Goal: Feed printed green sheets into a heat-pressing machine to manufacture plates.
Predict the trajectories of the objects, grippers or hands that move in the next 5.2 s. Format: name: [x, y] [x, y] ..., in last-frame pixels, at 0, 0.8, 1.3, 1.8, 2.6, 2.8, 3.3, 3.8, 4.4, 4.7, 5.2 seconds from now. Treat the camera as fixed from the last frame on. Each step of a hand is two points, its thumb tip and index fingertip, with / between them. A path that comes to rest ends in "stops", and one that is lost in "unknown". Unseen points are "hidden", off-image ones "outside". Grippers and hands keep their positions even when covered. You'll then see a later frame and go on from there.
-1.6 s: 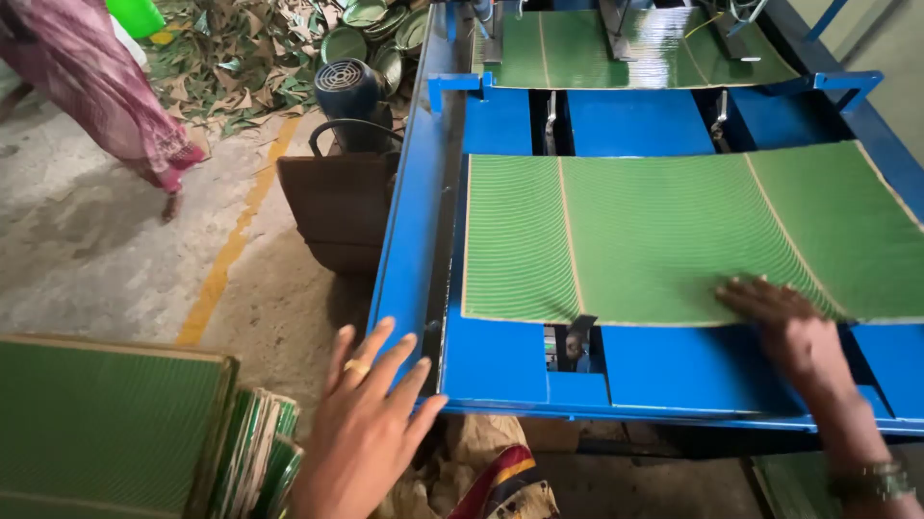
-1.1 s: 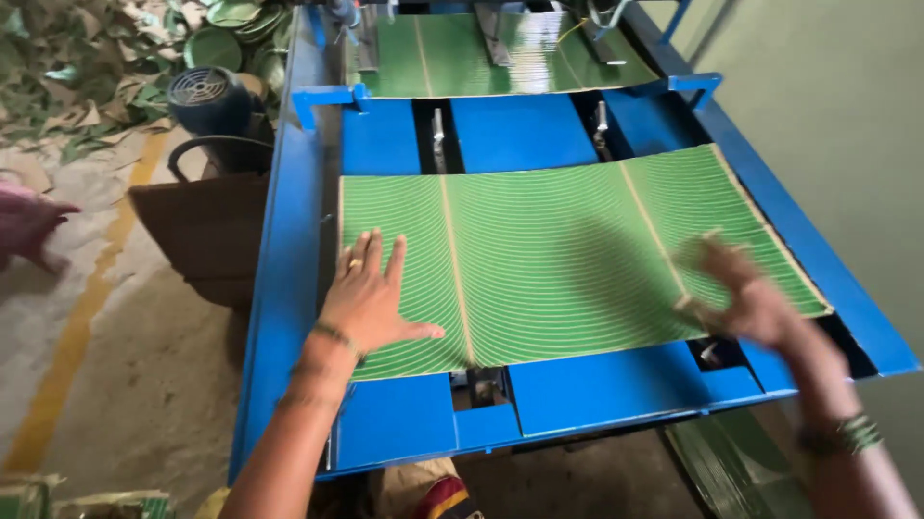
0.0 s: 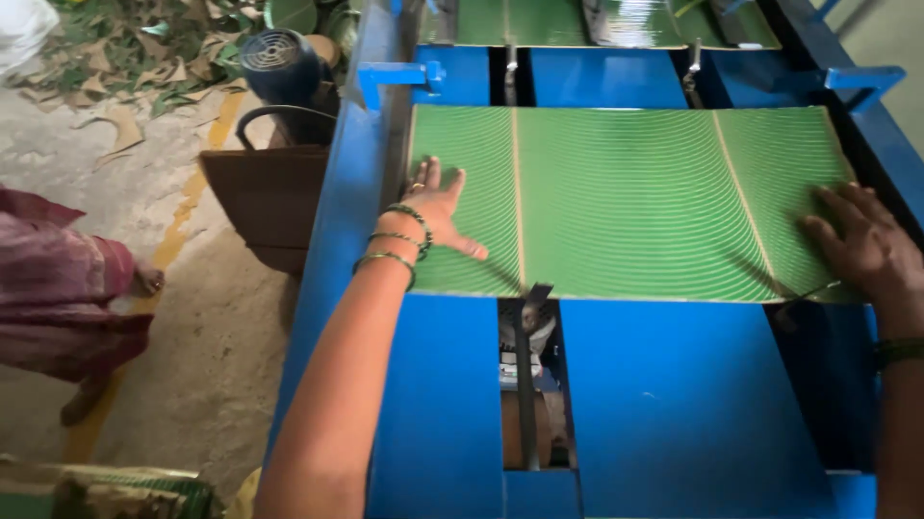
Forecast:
green leaf-print sheet: [624, 202] [599, 42] stops
green leaf-print sheet: [1, 518] [1, 518] [1, 518] outside outside [77, 473] [649, 264] [622, 295] [626, 298] [635, 282] [628, 205]
left hand: [478, 266]/[457, 172] [459, 456]/[468, 413] outside outside outside outside outside [414, 482]/[387, 443] [464, 388]/[433, 283] [464, 353]/[462, 228] [469, 279]/[468, 173]
right hand: [808, 219]/[827, 186] [803, 289]/[814, 274] outside [28, 494]/[60, 466] outside outside [769, 342]/[718, 316] [713, 416]/[650, 373] [748, 439]/[690, 381] [828, 302]/[843, 240] [798, 229]/[812, 183]

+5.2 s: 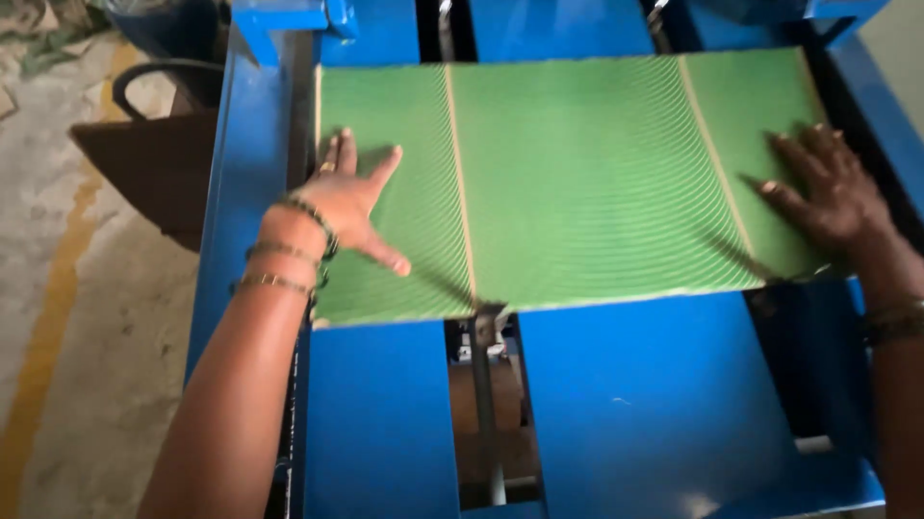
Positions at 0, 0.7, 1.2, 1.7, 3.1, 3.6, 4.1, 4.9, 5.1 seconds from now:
green leaf-print sheet: [577, 180] outside stops
green leaf-print sheet: outside outside outside outside outside [610, 296] [615, 308] [608, 267] [604, 244]
left hand: [401, 279]/[391, 149] [388, 366]/[381, 311] outside outside outside outside [441, 360]/[382, 221] [439, 330]/[385, 196] [441, 301]/[389, 186]
right hand: [760, 192]/[774, 138] [799, 198]/[831, 165] [373, 469]/[360, 468] outside outside [719, 350]/[661, 331] [811, 296]/[846, 231] [821, 268]/[840, 243] [827, 275]/[843, 241]

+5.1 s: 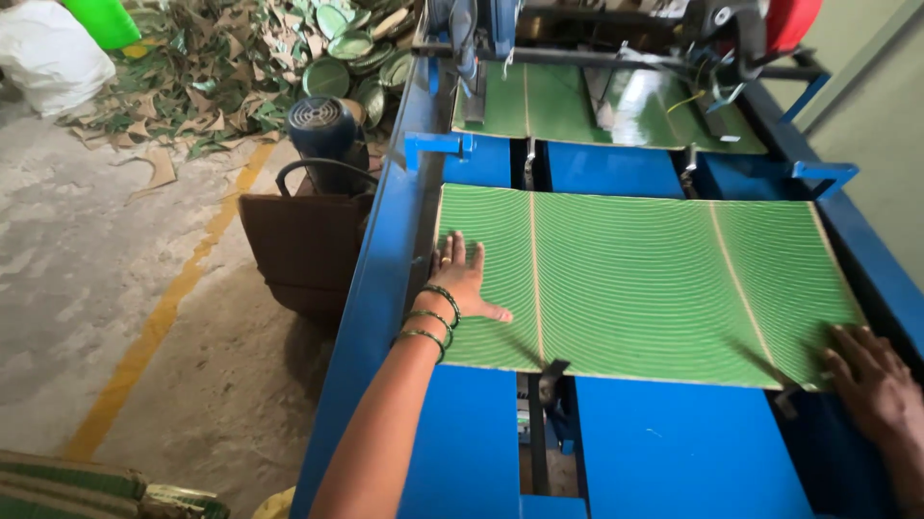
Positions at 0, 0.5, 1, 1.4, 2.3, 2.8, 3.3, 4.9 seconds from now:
green leaf-print sheet: [635, 285] [577, 128] stops
green leaf-print sheet: [51, 502] [51, 502] [51, 502] outside [110, 462] [615, 190] [641, 241] [642, 317]
left hand: [507, 328]/[478, 243] [468, 441]/[474, 396] outside outside unknown
right hand: [828, 357]/[839, 330] [829, 357]/[866, 347] [285, 460]/[271, 447] [120, 497]/[132, 480] outside [678, 280]/[670, 272] [684, 325]/[661, 316] [817, 348]/[829, 318]

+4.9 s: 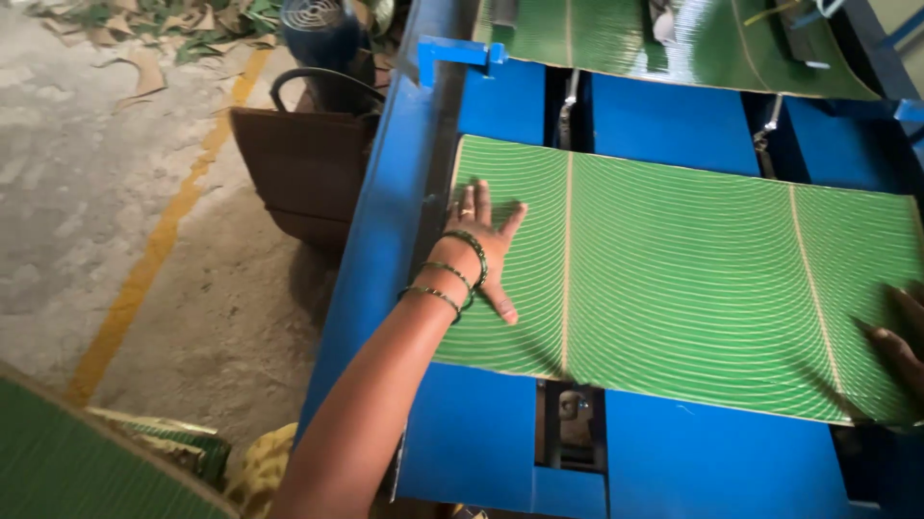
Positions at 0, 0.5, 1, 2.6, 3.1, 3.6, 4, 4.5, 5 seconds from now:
green leaf-print sheet: [679, 281] [659, 211] [666, 19] stops
green leaf-print sheet: [72, 469] [72, 469] [72, 469] [62, 447] [656, 208] [757, 216] [700, 278] [675, 260] [677, 254]
left hand: [504, 324]/[520, 196] [503, 254]/[491, 207] outside outside unknown

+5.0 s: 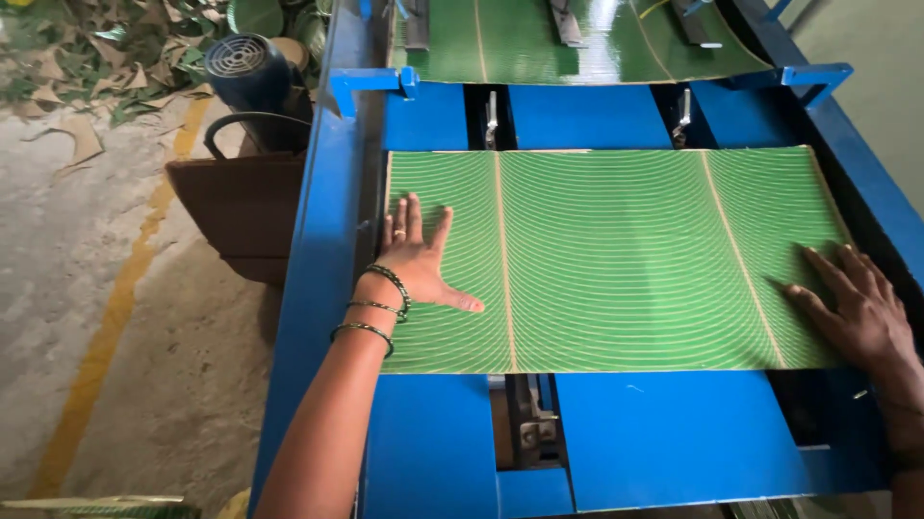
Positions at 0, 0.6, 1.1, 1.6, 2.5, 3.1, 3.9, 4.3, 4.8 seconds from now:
green leaf-print sheet: [606, 259] [604, 231] [579, 26] stops
green leaf-print sheet: outside outside outside outside outside outside [682, 254] [635, 265] [639, 271]
left hand: [476, 314]/[444, 206] [479, 286]/[442, 201] [424, 450]/[426, 399] outside outside outside outside [441, 417]/[421, 388] [493, 326]/[457, 214]
right hand: [791, 293]/[814, 248] [808, 283]/[826, 257] [818, 304]/[879, 267] [573, 405]/[571, 387] outside outside [694, 314]/[658, 293] [672, 349]/[628, 320] [821, 289]/[847, 236]

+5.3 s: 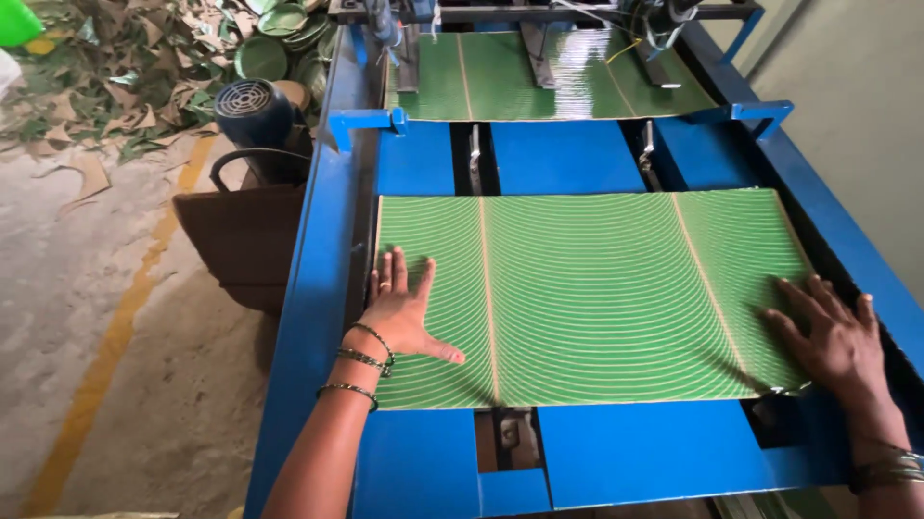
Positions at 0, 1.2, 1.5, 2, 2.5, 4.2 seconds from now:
green leaf-print sheet: [592, 298] outside outside outside hidden hidden
green leaf-print sheet: outside outside outside outside outside [460, 228]
left hand: [458, 365]/[426, 256] outside outside outside outside unknown

